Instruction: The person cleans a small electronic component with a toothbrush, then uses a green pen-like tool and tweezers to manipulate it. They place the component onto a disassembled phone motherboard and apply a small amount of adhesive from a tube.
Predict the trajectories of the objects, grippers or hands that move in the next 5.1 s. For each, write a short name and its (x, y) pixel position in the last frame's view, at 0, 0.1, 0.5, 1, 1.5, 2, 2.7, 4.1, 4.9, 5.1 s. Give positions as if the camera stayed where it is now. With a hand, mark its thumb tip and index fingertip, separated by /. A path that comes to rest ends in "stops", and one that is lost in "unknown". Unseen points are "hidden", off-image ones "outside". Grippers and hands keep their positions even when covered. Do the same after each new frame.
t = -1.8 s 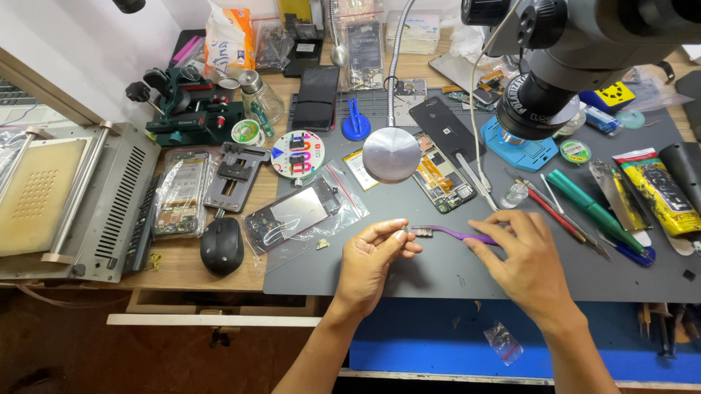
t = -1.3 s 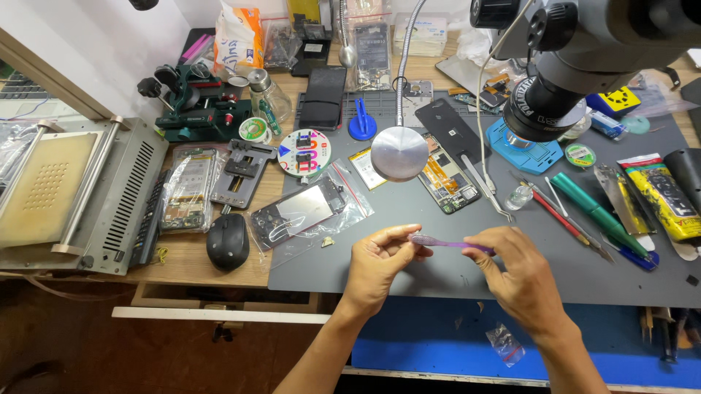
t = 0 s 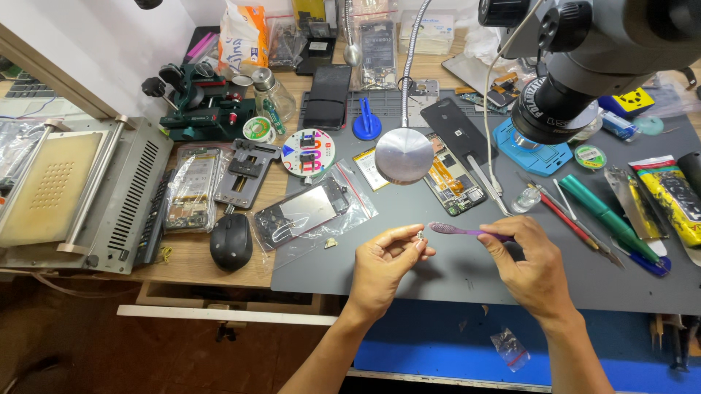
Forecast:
purple toothbrush: (482, 233) (482, 233) (483, 235) (484, 231) (468, 239) (466, 243) (479, 237) (467, 244) stops
left hand: (423, 244)/(422, 226) (422, 244)/(420, 225) (414, 237)/(417, 222) (412, 234)/(416, 220) (427, 246)/(424, 226) (428, 247)/(426, 229) (423, 246)/(422, 235) stops
right hand: (484, 233)/(483, 229) (483, 234)/(483, 230) (483, 234)/(484, 230) (485, 234)/(488, 229) (469, 243)/(466, 239) (467, 246)/(466, 241) (484, 243)/(483, 236) (471, 250)/(468, 240) (467, 253)/(463, 244) (466, 253)/(464, 247)

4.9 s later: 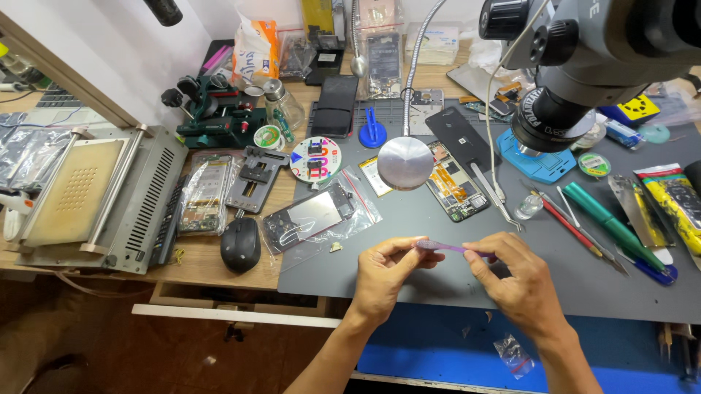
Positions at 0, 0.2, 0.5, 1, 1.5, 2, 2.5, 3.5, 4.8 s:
purple toothbrush: (468, 251) (468, 251) (471, 251) (472, 251) (488, 248) (468, 253) (470, 253) (468, 257) (469, 248)
right hand: (468, 258)/(464, 249) (468, 259)/(466, 253) (472, 258)/(468, 252) (471, 258)/(468, 251) (493, 255)/(488, 249) (468, 260)/(464, 252) (472, 260)/(472, 256) (469, 264)/(465, 254) (472, 254)/(470, 246)

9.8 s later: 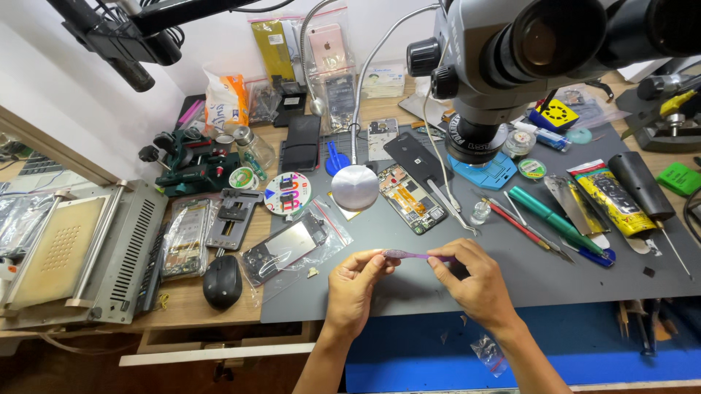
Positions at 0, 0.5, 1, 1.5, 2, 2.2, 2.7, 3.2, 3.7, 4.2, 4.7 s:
purple toothbrush: (430, 256) (433, 258) (434, 255) (429, 261) (434, 253) (438, 248) (426, 259) (448, 254) (428, 261) (481, 260) (450, 256)
left hand: (381, 259)/(386, 253) (389, 266)/(389, 256) (392, 266)/(392, 254) (394, 264)/(393, 251) (392, 262)/(388, 249) (390, 262)/(389, 248) (392, 269)/(396, 254) (393, 267)/(393, 252) (393, 269)/(395, 253) (391, 264)/(390, 248) (381, 260)/(385, 254)
right hand: (432, 262)/(429, 256) (434, 262)/(432, 259) (433, 261)/(432, 256) (424, 263)/(426, 262) (437, 259)/(434, 253) (442, 254)/(441, 247) (428, 266)/(427, 260) (451, 259)/(453, 257) (430, 266)/(430, 263) (482, 267)/(483, 257) (456, 259)/(450, 253)

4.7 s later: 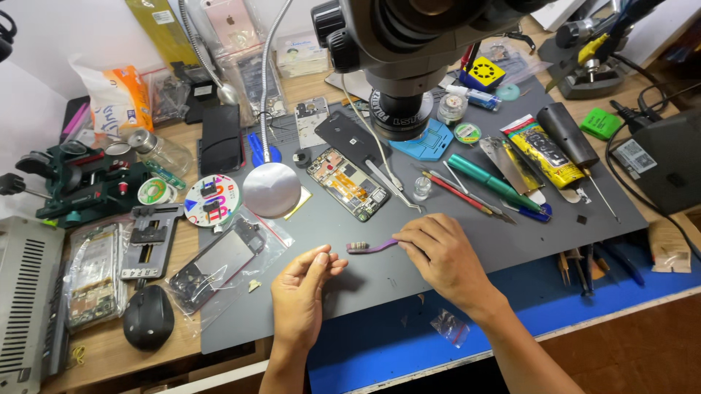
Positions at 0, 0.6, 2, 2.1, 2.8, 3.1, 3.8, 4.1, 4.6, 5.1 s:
purple toothbrush: (394, 242) (401, 238) (373, 253) stops
green pen-like rotary tool: (493, 182) (493, 182) (533, 211) (517, 206) (447, 239) (426, 250) (448, 268) (430, 290) (411, 296) (402, 301)
right hand: (402, 242)/(394, 238) (407, 239)/(404, 232) (550, 179)/(529, 189) (523, 184)/(513, 166) (451, 219)/(433, 197) (443, 239)/(420, 205) (420, 265)/(426, 252) (384, 275)/(389, 266) (356, 274)/(358, 269) (351, 278)/(353, 270)

